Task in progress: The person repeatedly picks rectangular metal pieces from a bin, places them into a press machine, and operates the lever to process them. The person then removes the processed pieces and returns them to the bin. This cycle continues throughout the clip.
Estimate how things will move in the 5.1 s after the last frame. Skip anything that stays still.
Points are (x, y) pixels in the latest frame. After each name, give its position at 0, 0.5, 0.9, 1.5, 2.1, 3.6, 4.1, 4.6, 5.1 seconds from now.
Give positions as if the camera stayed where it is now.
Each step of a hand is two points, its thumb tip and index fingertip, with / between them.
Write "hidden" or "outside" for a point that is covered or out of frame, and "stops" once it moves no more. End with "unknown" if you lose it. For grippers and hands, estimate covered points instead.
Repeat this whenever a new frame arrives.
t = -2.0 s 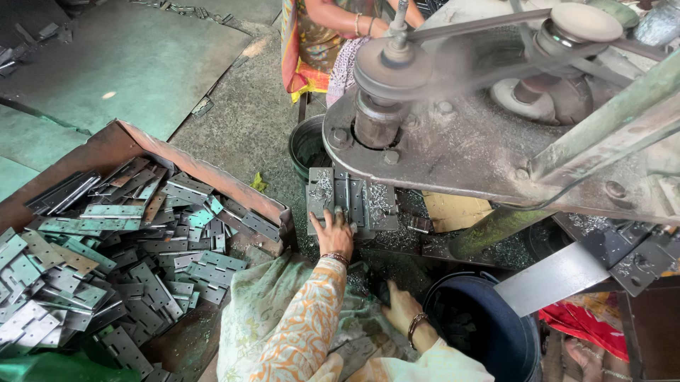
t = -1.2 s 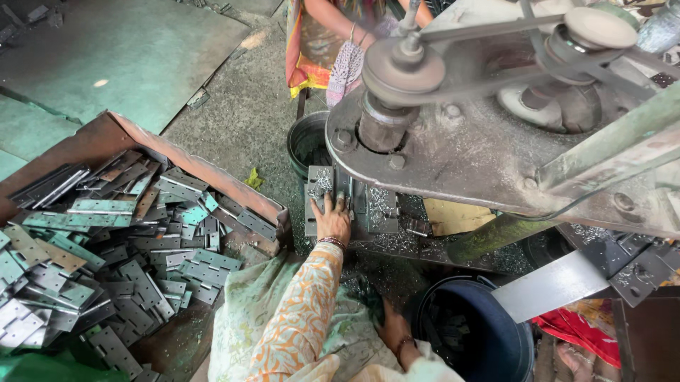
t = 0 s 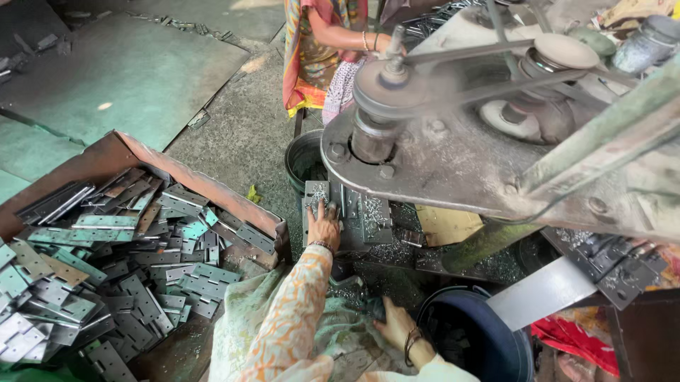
steel hinge: (343, 203) (347, 232) (362, 237) (345, 239) (349, 223) (348, 208) (348, 203) (345, 195) (342, 196)
left hand: (336, 228)/(335, 218) (337, 264)/(339, 249) (329, 248)/(331, 236) (339, 250)/(330, 231) (348, 251)/(341, 241) (348, 236)/(342, 230) (347, 227)/(345, 217) (344, 214)/(340, 210) (327, 233)/(333, 214)
right hand: (375, 323)/(385, 297) (378, 320)/(385, 295) (380, 265)/(385, 251) (363, 269)/(358, 257) (379, 330)/(389, 301) (375, 326)/(384, 298) (375, 326)/(386, 299) (380, 327)/(389, 298) (374, 321)/(386, 296)

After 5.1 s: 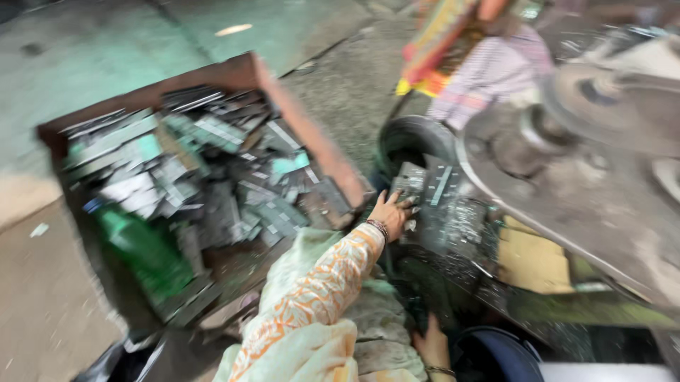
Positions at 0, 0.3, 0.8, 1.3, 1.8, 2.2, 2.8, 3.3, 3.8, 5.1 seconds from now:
steel hinge: (282, 216) (283, 220) (284, 225) (338, 199) (432, 238) (421, 226) (430, 228) (429, 224) (427, 226) (434, 212)
press lever with dark green grip: (418, 316) (424, 313) (425, 323) (417, 305) (420, 310) (416, 302) (424, 306) (414, 311) (417, 308) (420, 309)
left hand: (403, 225)/(415, 209) (289, 218)/(298, 202) (297, 223)/(303, 219) (319, 208)/(334, 198) (400, 249)/(420, 248) (392, 270)/(410, 248) (411, 263)/(416, 242) (409, 250)/(414, 233) (404, 250)/(410, 237) (415, 233)/(417, 223)

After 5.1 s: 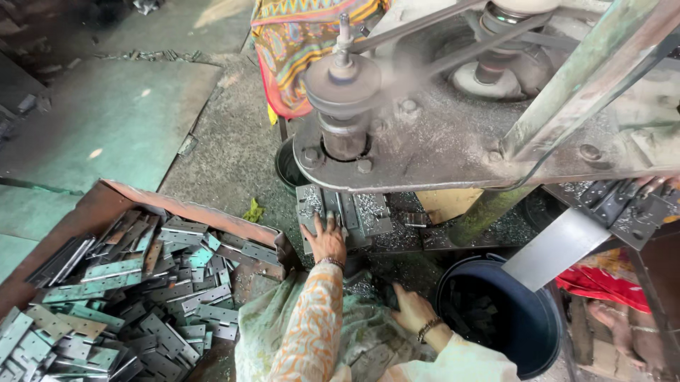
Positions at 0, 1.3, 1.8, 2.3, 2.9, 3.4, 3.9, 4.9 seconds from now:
steel hinge: (340, 211) (332, 207) (344, 238) (357, 237) (343, 229) (340, 223) (340, 218) (342, 210)
left hand: (338, 238)/(337, 228) (330, 218)/(328, 203) (342, 271)/(341, 254) (324, 247)/(328, 234) (345, 267)/(341, 249) (337, 256)/(336, 235) (339, 242)/(334, 227) (337, 229)/(336, 217)
right hand: (396, 315)/(397, 289) (395, 320)/(396, 293) (393, 317)/(395, 291) (379, 248)/(383, 238) (368, 267)/(364, 247) (390, 317)/(393, 288) (396, 323)/(399, 290) (395, 321)/(397, 289)

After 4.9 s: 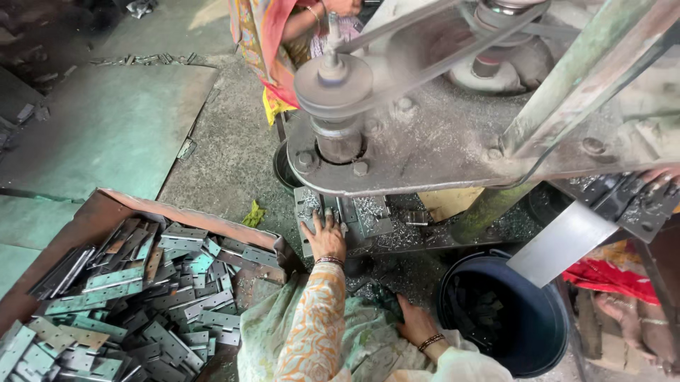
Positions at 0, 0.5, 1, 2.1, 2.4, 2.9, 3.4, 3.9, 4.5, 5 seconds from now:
steel hinge: (220, 326) (220, 326) hidden (212, 294) (303, 252) (350, 241) (346, 232) (342, 219) stops
press lever with dark green grip: (390, 303) (392, 303) (392, 296) (390, 298) (390, 296) (390, 297) (392, 295) (394, 304) (397, 306) (397, 291)
left hand: (336, 231)/(334, 218) (337, 218)/(334, 209) (242, 291)/(242, 274) (222, 307)/(234, 284) (280, 276)/(294, 256) (336, 277)/(346, 248) (353, 262)/(351, 243) (354, 253)/(349, 238) (358, 253)/(353, 238) (351, 244)/(344, 233)
right hand: (395, 322)/(397, 289) (394, 319)/(398, 288) (398, 313)/(401, 285) (395, 313)/(401, 285) (396, 310)/(402, 288) (396, 312)/(400, 284) (399, 311)/(403, 281) (405, 322)/(405, 291) (403, 318)/(406, 287) (410, 317)/(409, 286)

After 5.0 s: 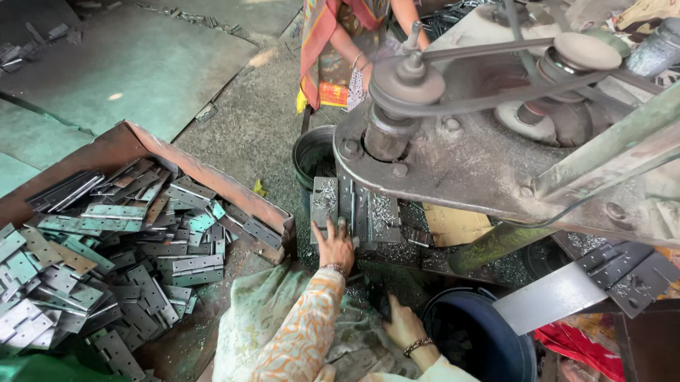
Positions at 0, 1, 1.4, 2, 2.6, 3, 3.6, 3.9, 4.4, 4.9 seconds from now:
steel hinge: (353, 213) (355, 205) (354, 203) (349, 200) (352, 195) (350, 237) (371, 236) (383, 230) (352, 232) (354, 221)
left hand: (350, 243)/(345, 231) (350, 224)/(350, 215) (350, 234)/(350, 224) (344, 221)/(344, 211) (347, 214)/(344, 206) (341, 268)/(342, 250) (336, 245)/(339, 233) (345, 234)/(347, 217) (350, 262)/(346, 243) (346, 253)/(346, 240)
right hand: (385, 328)/(392, 299) (377, 329)/(386, 301) (385, 328)/(393, 299) (381, 328)/(390, 302) (381, 328)/(390, 296) (381, 326)/(387, 297) (390, 259)/(393, 250) (406, 248)/(411, 242) (368, 274)/(367, 255) (381, 332)/(389, 303)

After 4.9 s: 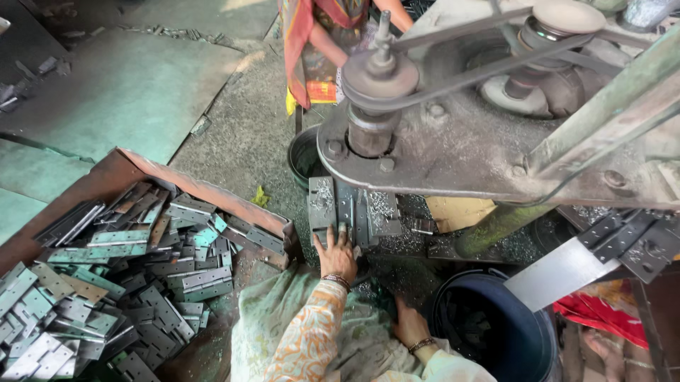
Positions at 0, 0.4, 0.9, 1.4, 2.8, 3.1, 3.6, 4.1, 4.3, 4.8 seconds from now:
steel hinge: (354, 221) (353, 220) (352, 213) (355, 214) (349, 200) (352, 196) (344, 192) stops
steel hinge: (207, 284) (207, 284) (207, 284) (207, 284) (207, 284) (207, 284) (207, 284) (205, 281) (207, 277) (230, 239)
press lever with dark green grip: (387, 306) (389, 305) (387, 295) (389, 301) (389, 305) (389, 306) (389, 293) (397, 299) (402, 302) (390, 300)
left hand: (350, 253)/(348, 241) (351, 252)/(348, 240) (354, 249)/(348, 238) (354, 244)/(349, 232) (347, 216)/(344, 207) (354, 212)/(348, 200) (276, 237)/(274, 225) (213, 284)/(216, 271) (215, 280)/(218, 267) (227, 254)/(224, 233)
right hand: (394, 327)/(399, 298) (395, 323)/(400, 294) (396, 317)/(399, 288) (394, 317)/(399, 288) (394, 323)/(399, 295) (386, 321)/(395, 291) (394, 310)/(400, 283) (389, 309)/(397, 274) (391, 311)/(398, 279) (393, 316)/(400, 287)

